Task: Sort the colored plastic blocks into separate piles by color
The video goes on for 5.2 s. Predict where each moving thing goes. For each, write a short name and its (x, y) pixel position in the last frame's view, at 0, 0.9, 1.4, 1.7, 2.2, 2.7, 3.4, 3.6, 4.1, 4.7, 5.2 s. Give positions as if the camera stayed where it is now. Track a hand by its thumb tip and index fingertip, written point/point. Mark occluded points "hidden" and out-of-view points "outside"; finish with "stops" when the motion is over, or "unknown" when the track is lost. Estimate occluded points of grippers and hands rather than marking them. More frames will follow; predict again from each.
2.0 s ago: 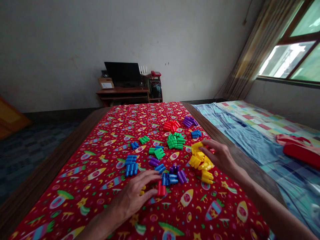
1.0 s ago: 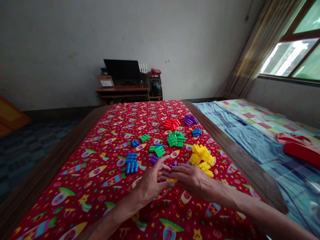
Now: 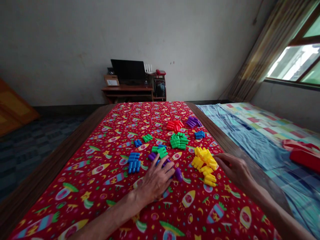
green plastic block: (162, 153) (176, 135) hidden hidden hidden hidden hidden hidden hidden hidden hidden
green plastic block: (155, 149) (155, 149) (155, 149) (152, 149) (170, 138) hidden hidden hidden hidden hidden hidden
green plastic block: (147, 138) (147, 138) (147, 138) (147, 138) (147, 138) (147, 138) (157, 127) (173, 128) (173, 136) (170, 135) (170, 135)
blue plastic block: (162, 147) (162, 147) (162, 147) (162, 147) (162, 147) (162, 147) (162, 147) (162, 147) (162, 147) (159, 148) (178, 118)
purple plastic block: (178, 175) (172, 180) stops
purple plastic block: (166, 164) hidden hidden hidden (149, 167) stops
purple plastic block: (153, 157) (147, 155) stops
left hand: (172, 178)/(176, 174) (155, 175)/(161, 170) (155, 175)/(160, 171) (154, 175)/(160, 171) (143, 163)/(146, 160) (142, 164)/(149, 163) (141, 164)/(149, 165) (142, 163)/(149, 165) (142, 164)/(149, 165) (134, 160)/(140, 154) (135, 160)/(141, 155)
right hand: (215, 160)/(211, 160) (175, 140)/(169, 130) (164, 140)/(162, 141) (150, 150)/(148, 150) (165, 145)/(164, 143) (171, 152)/(171, 153) (157, 133)/(153, 130) (171, 131)/(169, 130) (172, 137)/(171, 136) (159, 151)/(158, 150) (179, 123)/(176, 118)

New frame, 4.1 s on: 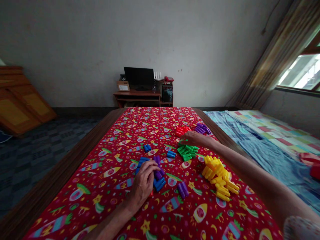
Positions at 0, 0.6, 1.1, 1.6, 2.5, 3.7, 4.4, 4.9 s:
blue plastic block: (171, 155) (169, 155) (189, 125) (215, 143) (215, 149) hidden hidden hidden
blue plastic block: (144, 160) (145, 165) (146, 164) (146, 165) (138, 164) (213, 143) hidden hidden
blue plastic block: (138, 171) (138, 171) (138, 171) (138, 171) (138, 171) (157, 165) (218, 141) hidden
blue plastic block: hidden (152, 170) (152, 170) (152, 170) (152, 170) hidden hidden (152, 162)
blue plastic block: hidden (152, 180) (152, 180) (152, 180) (152, 180) (152, 180) (152, 180) (149, 170)
left hand: (153, 170)/(160, 172) (146, 165)/(151, 159) (146, 165)/(152, 160) (147, 166)/(151, 161) (129, 156)/(127, 150) (157, 169)/(154, 151) (157, 182)/(161, 169) (152, 172)/(155, 157)
right hand: (182, 143)/(181, 143) (169, 157)/(168, 156) (190, 129)/(186, 125) (214, 146)/(213, 146) (139, 167)/(137, 165) (184, 160)/(179, 159) (218, 141)/(217, 145) (195, 145)/(195, 150)

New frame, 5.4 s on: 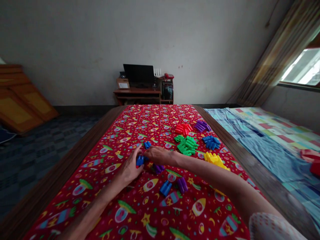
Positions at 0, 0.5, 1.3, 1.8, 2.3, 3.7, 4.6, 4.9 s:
blue plastic block: (146, 159) (204, 131) hidden hidden hidden hidden hidden hidden
blue plastic block: (140, 161) (139, 159) (155, 166) (215, 131) (218, 146) hidden hidden hidden
blue plastic block: (147, 145) (147, 145) (147, 145) (147, 145) (147, 145) (211, 142) hidden hidden
left hand: (142, 164)/(142, 146) (144, 160)/(145, 149) (155, 169)/(152, 151) (150, 162)/(151, 150) (150, 165)/(153, 155) stops
right hand: (149, 158)/(145, 160) (202, 136)/(199, 133) (157, 171)/(157, 169) (216, 133)/(214, 136) (218, 143)/(222, 149) (215, 144)/(209, 136) (183, 179)/(180, 176) (185, 189)/(180, 186)

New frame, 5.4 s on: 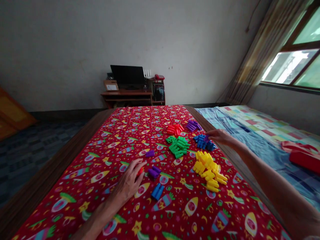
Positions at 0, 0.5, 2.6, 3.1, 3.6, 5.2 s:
purple plastic block: (154, 172) (154, 172) (154, 172) (153, 164) (192, 122) hidden
left hand: (142, 170)/(147, 163) (142, 171)/(147, 163) (141, 171)/(145, 160) (137, 168)/(141, 158) stops
right hand: (207, 139)/(204, 138) (187, 145)/(184, 146) (179, 128)/(175, 129) (157, 165)/(153, 165) (192, 121)/(191, 121) (168, 137)/(167, 139)

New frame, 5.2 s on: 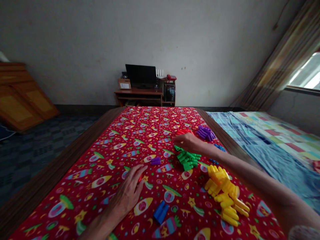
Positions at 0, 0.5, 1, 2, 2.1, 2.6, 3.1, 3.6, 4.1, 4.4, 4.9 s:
blue plastic block: (161, 212) (161, 212) (161, 212) (168, 183) (181, 167) (214, 150) hidden hidden hidden hidden hidden
purple plastic block: (155, 161) (178, 137) hidden hidden hidden hidden hidden hidden hidden hidden hidden
red plastic block: hidden (141, 180) (142, 182) (143, 179) (144, 179) (144, 179) (163, 191) (183, 166) (192, 129) (188, 125) (188, 130)
left hand: (141, 179)/(147, 167) (144, 180)/(148, 168) (145, 181)/(150, 171) (147, 181)/(148, 167) (146, 180)/(149, 168) (146, 180)/(150, 170) (162, 194)/(158, 171) (157, 188)/(161, 181) (160, 193)/(164, 188) (159, 194)/(165, 190) (159, 193)/(165, 191)

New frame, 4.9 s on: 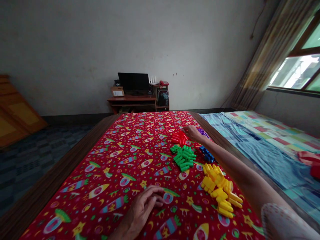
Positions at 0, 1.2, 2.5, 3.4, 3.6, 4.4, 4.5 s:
left hand: (158, 195)/(164, 193) (160, 197)/(165, 194) (145, 186)/(153, 186) (139, 181)/(146, 178) stops
right hand: (183, 131)/(186, 136) (179, 148)/(176, 148) (162, 234)/(161, 234) (152, 196)/(153, 194) stops

